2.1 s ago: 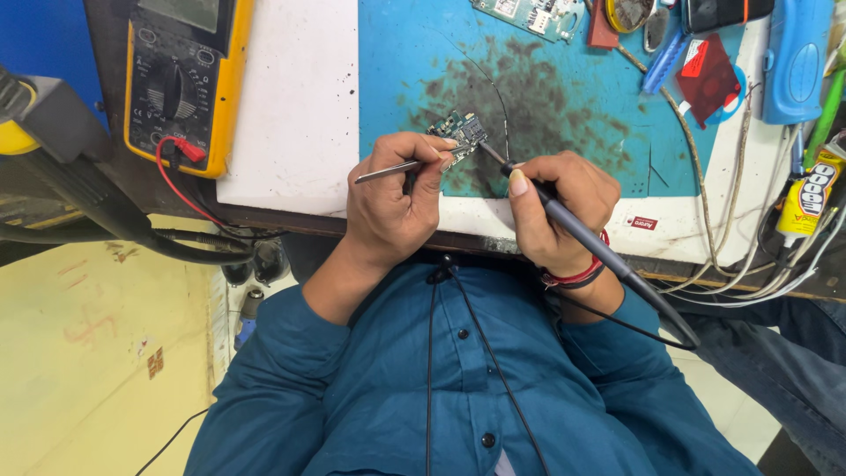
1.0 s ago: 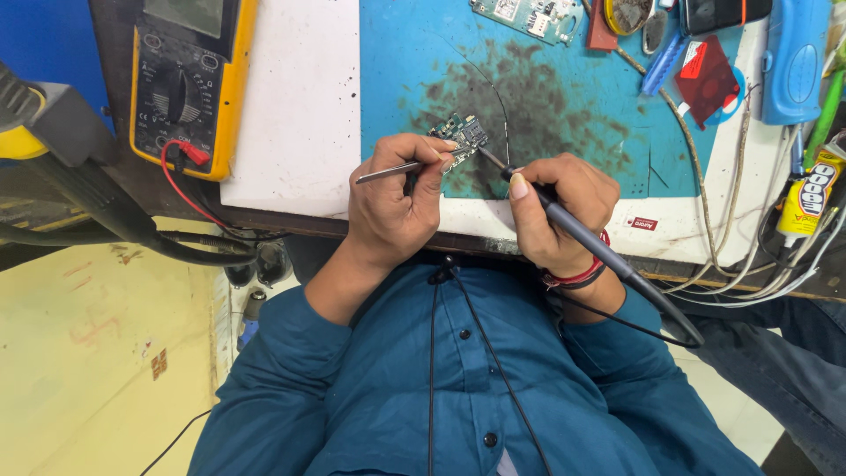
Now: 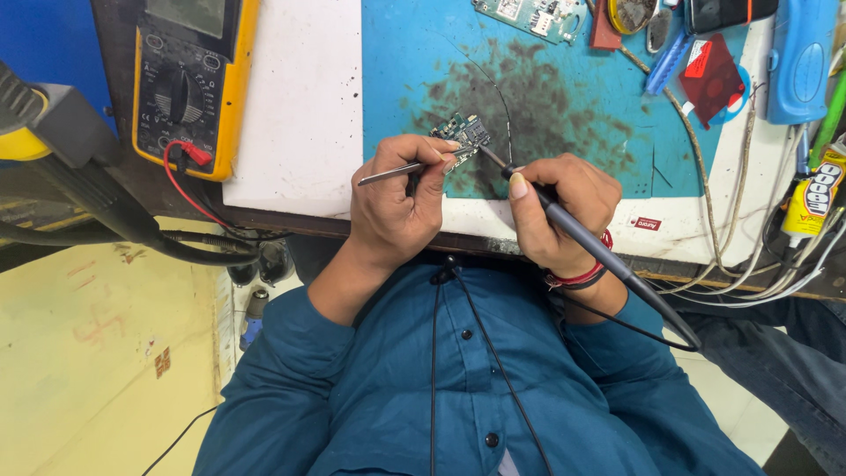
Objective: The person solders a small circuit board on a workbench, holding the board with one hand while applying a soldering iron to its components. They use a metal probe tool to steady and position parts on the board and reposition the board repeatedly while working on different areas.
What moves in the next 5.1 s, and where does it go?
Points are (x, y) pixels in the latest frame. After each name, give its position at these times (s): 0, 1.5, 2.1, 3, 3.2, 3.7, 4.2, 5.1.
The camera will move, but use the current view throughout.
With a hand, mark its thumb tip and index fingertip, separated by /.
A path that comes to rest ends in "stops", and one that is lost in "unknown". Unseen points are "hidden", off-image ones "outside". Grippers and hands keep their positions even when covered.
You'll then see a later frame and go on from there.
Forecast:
small green circuit board: (460, 140) (455, 138) (452, 146) (471, 161) stops
metal tweezers: (411, 168) (396, 157) (387, 152) (418, 155) (417, 155) (421, 158) (421, 160) (434, 163)
grey-handled soldering iron: (572, 226) (584, 225) (572, 212) (582, 213) (581, 214) (585, 215) (586, 217) (599, 220)
left hand: (449, 156)/(430, 151) (434, 146)/(415, 139) (426, 143)/(407, 135) (458, 146)/(437, 141) (457, 146)/(438, 141) (461, 148)/(442, 143) (460, 151)/(441, 143) (473, 152)/(452, 145)
right hand: (514, 172)/(523, 177) (526, 163)/(537, 181) (519, 150)/(528, 162) (525, 154)/(538, 166) (524, 156)/(537, 166) (528, 157)/(538, 167) (530, 158)/(540, 168) (544, 160)/(554, 171)

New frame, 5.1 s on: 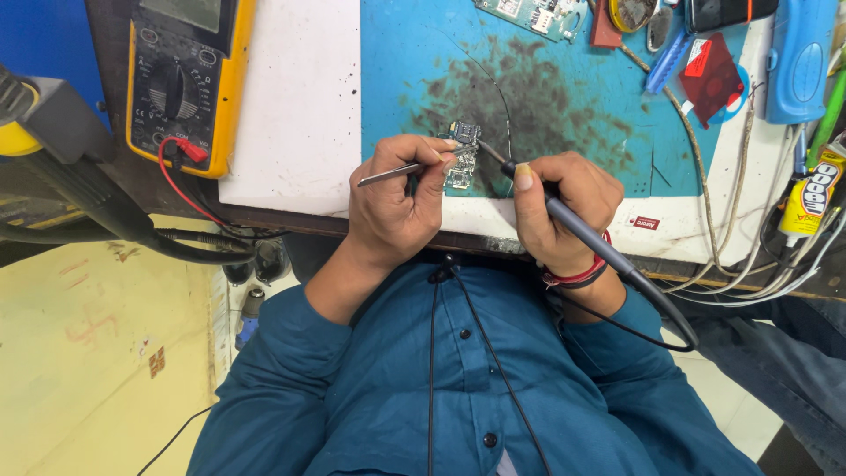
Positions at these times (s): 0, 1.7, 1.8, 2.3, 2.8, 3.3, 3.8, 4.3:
metal tweezers: (411, 168) hidden (251, 72) (403, 165) (414, 163) (410, 163) stops
grey-handled soldering iron: (574, 223) (603, 276) (594, 266) (612, 262) (600, 254) (596, 253) (592, 255) (590, 255)
left hand: (450, 157)/(429, 150) outside (303, 72)/(281, 73) (448, 161)/(426, 149) (456, 156)/(434, 148) (452, 155)/(430, 147) (446, 155)/(425, 150) (445, 156)/(426, 151)
right hand: (520, 164)/(530, 175) (546, 218)/(560, 205) (543, 213)/(568, 192) (545, 203)/(553, 194) (534, 197)/(542, 193) (530, 195)/(539, 194) (525, 196)/(535, 198) (524, 197)/(533, 199)

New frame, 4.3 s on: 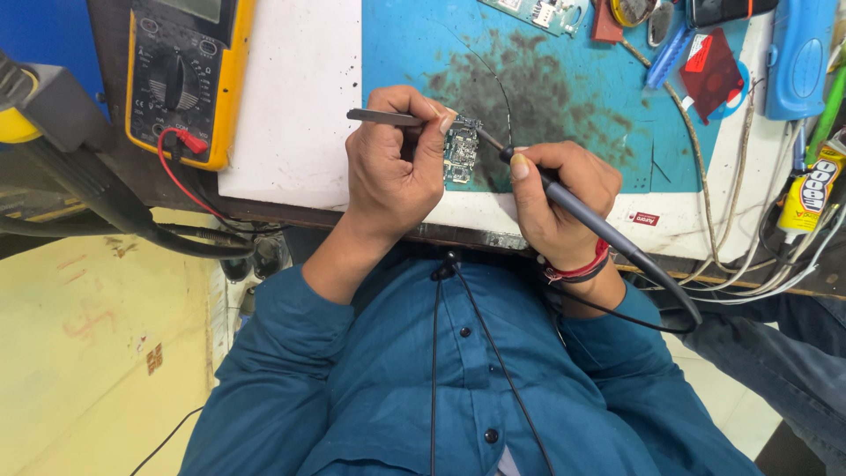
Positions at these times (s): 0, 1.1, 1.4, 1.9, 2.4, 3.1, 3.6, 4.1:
right hand: (516, 154)/(524, 156) (517, 152)/(524, 157) (521, 149)/(528, 154) (524, 146)/(533, 156) (529, 146)/(537, 151) (520, 147)/(531, 154) (523, 145)/(531, 150) (525, 140)/(534, 145)

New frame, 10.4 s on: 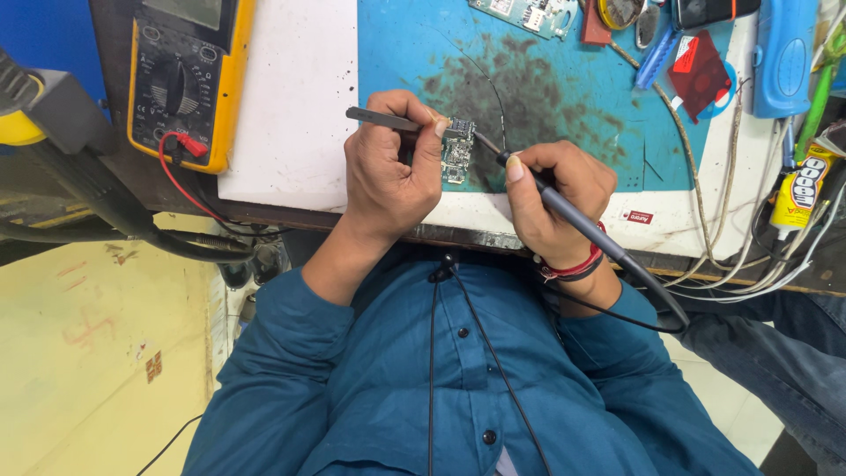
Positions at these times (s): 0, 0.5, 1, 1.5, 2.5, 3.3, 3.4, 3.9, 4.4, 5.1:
small green circuit board: (452, 151) (452, 151) (452, 151) (452, 151) (452, 151) (452, 151) (452, 151) (441, 160) (456, 129) (457, 122)
metal tweezers: (406, 124) (405, 125) (404, 125) (404, 126) (402, 125) (384, 124) (368, 130) (327, 194) (367, 190) (403, 151)
grey-handled soldering iron: (566, 213) (564, 212) (563, 212) (561, 213) (555, 212) (529, 197) (508, 198) (474, 192) (510, 164) (572, 238)
left hand: (439, 119)/(420, 113) (438, 119)/(419, 113) (437, 118)/(420, 112) (438, 119)/(419, 113) (437, 119)/(420, 113) (422, 116)/(401, 107) (409, 122)/(385, 111) (359, 175)/(337, 163) (400, 170)/(381, 162) (445, 144)/(433, 134)
right hand: (513, 159)/(521, 163) (512, 157)/(521, 162) (511, 156)/(522, 161) (510, 157)/(519, 162) (507, 158)/(516, 161) (485, 170)/(501, 125) (469, 190)/(485, 125) (443, 193)/(447, 121) (463, 138)/(509, 84) (526, 186)/(534, 183)

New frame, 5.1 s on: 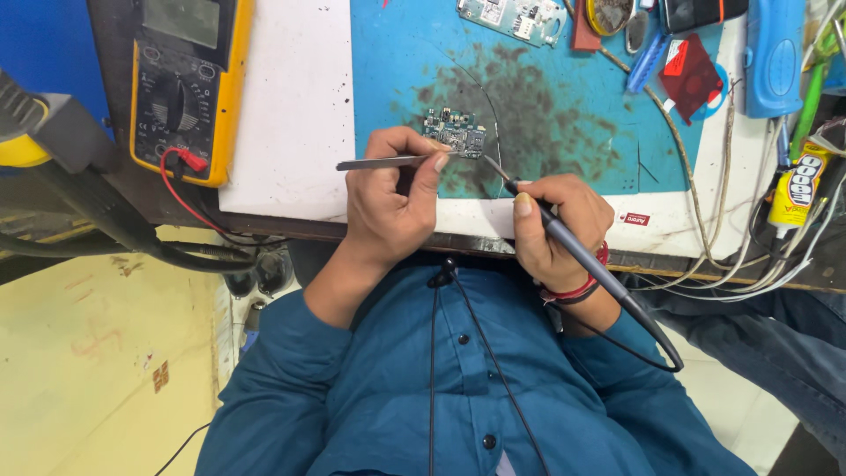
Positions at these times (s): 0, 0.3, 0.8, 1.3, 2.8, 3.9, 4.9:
grey-handled soldering iron: (568, 242) (560, 237) (559, 234) (558, 235) (555, 237) (552, 234) (594, 193)
right hand: (522, 193)/(530, 190) (510, 188)/(520, 187) (508, 186)/(518, 188) (508, 186)/(517, 188) (503, 188)/(514, 188) (504, 186)/(513, 183) (534, 157)/(538, 150)

